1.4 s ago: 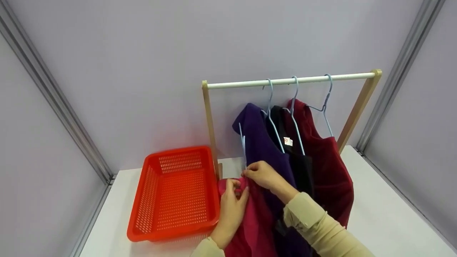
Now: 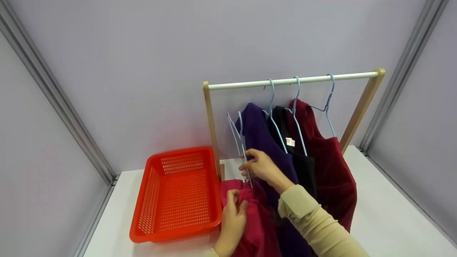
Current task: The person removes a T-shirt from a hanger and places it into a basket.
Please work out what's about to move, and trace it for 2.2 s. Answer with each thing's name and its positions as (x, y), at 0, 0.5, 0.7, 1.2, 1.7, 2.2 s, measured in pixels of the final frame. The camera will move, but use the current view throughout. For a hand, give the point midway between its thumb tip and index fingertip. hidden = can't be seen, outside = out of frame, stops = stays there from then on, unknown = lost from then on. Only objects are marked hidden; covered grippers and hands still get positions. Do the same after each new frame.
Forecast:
light blue hanger: (241, 148) (244, 140) (245, 137) (242, 131) (235, 126) (234, 132)
left hand: (245, 195) (243, 209) (244, 215) (243, 216) (238, 217) (248, 222)
right hand: (243, 161) (245, 146) (245, 140) (241, 133) (233, 127) (233, 130)

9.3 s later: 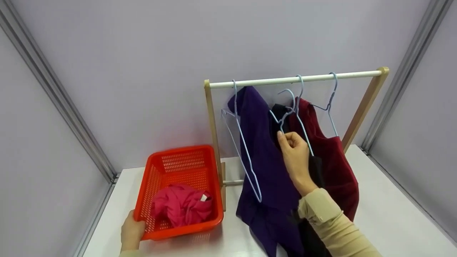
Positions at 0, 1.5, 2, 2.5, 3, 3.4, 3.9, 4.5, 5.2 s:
purple T-shirt: (267, 173) (267, 173) (267, 173) (267, 173) (267, 173) (267, 173) (267, 173) (267, 173) (257, 212)
light blue hanger: (281, 128) (276, 167) (274, 174) (272, 181) (273, 183) (272, 185) (276, 183) (279, 183) (270, 190)
left hand: (143, 215) (143, 216) (143, 215) (143, 215) (143, 215) (141, 212) (152, 195) (228, 174) (247, 181)
right hand: (280, 136) (275, 164) (272, 172) (271, 178) (272, 180) (272, 182) (277, 182) (278, 182) (269, 187)

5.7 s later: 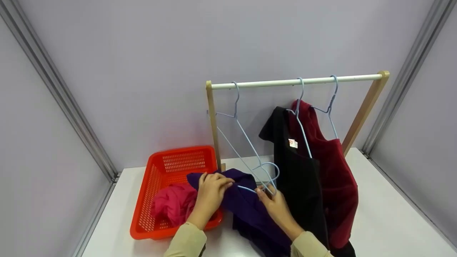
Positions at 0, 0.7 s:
left hand: (233, 180) (204, 170)

